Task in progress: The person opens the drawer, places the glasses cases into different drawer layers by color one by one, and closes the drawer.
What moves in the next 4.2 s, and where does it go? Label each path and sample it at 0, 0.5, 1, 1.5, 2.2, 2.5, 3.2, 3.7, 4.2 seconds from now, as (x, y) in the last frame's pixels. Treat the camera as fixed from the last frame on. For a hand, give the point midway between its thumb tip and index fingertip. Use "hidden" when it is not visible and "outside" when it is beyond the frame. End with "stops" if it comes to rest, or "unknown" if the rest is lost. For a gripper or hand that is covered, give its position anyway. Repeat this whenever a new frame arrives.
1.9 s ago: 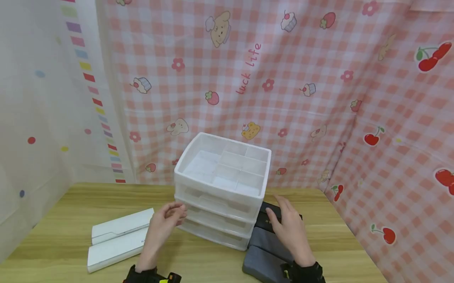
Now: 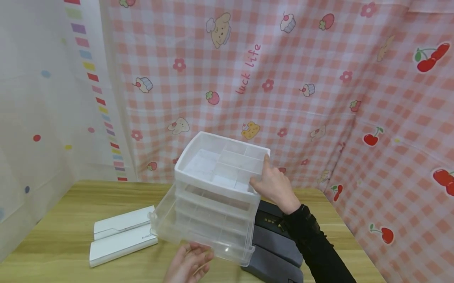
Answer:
white glasses case with logo: (124, 245) (124, 245) (124, 245) (124, 245) (123, 248) (123, 248) (111, 240) (115, 183) (178, 179)
left hand: (204, 243) (203, 253) (157, 250) (140, 236) (137, 240) (136, 240) (126, 232) (131, 184) (187, 179)

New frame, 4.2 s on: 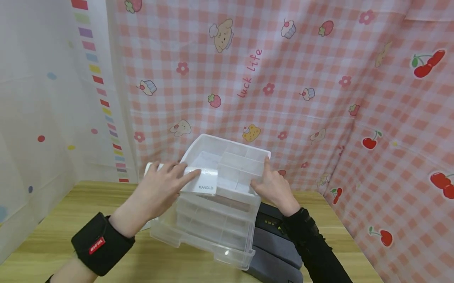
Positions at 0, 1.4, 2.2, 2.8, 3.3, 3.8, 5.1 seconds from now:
white glasses case with logo: (181, 179) (208, 210) (207, 203) stops
white glasses case with flap: (146, 226) (146, 226) (146, 226) (146, 226) (146, 226) (126, 224) (121, 197)
left hand: (190, 179) (212, 210) (204, 211) (199, 203) (158, 189) (141, 216) (134, 194)

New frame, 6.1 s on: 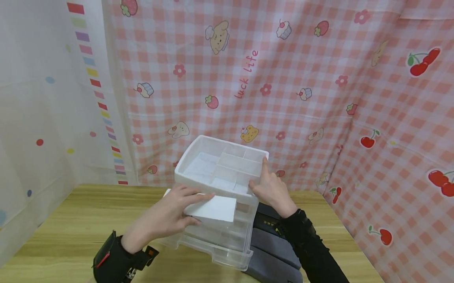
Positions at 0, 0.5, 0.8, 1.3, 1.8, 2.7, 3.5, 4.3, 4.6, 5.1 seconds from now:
clear plastic drawer: (203, 226) (203, 226) (203, 226) (203, 226) (203, 226) (211, 210) (215, 203) stops
white glasses case with flap: (200, 206) (200, 221) (198, 219) (197, 220) (197, 220) (205, 202) hidden hidden hidden hidden
left hand: (207, 206) (208, 220) (203, 221) (204, 221) (199, 242) (205, 211) (212, 198) (187, 155) stops
right hand: (255, 167) (255, 167) (255, 167) (255, 167) (256, 167) (255, 167) (255, 167) (255, 167) (256, 167) (255, 183)

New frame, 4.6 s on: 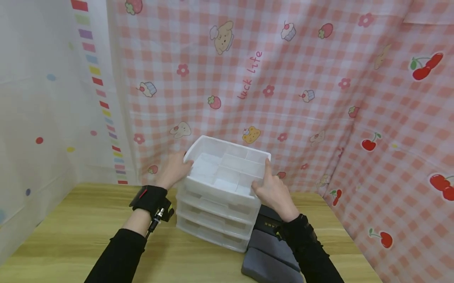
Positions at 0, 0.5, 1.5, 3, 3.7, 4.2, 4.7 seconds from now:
clear plastic drawer: (215, 222) (215, 222) (215, 222) (201, 244) stops
right hand: (258, 168) (257, 184) (215, 217) (194, 272) (200, 269) (242, 232) (264, 254)

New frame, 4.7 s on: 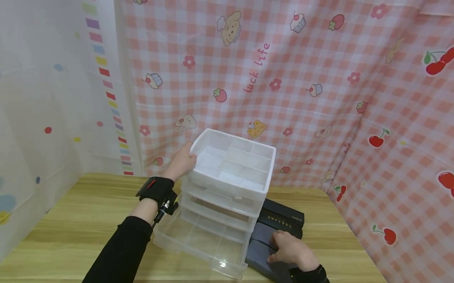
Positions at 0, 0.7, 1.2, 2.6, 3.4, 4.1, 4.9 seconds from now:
gray glasses case: (275, 263) (275, 262) (274, 259) (269, 234) (216, 230) (215, 217) (215, 216)
right hand: (266, 247) (268, 258) (269, 255) (260, 226) (207, 224) (208, 212) (217, 217)

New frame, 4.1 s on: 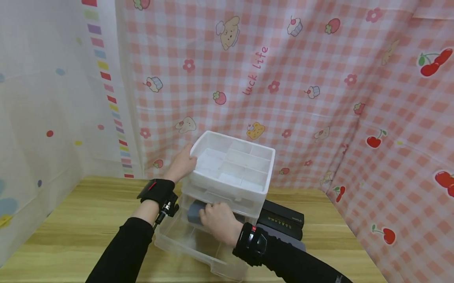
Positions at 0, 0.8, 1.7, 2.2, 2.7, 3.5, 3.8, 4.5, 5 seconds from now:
gray glasses case: (280, 241) (280, 241) (280, 241) (277, 243) (277, 243) (290, 232) (288, 230) (252, 225) (213, 228)
right hand: (208, 213) (218, 218) (260, 222) (269, 236) (271, 234) (285, 227) (283, 225) (247, 220) (213, 222)

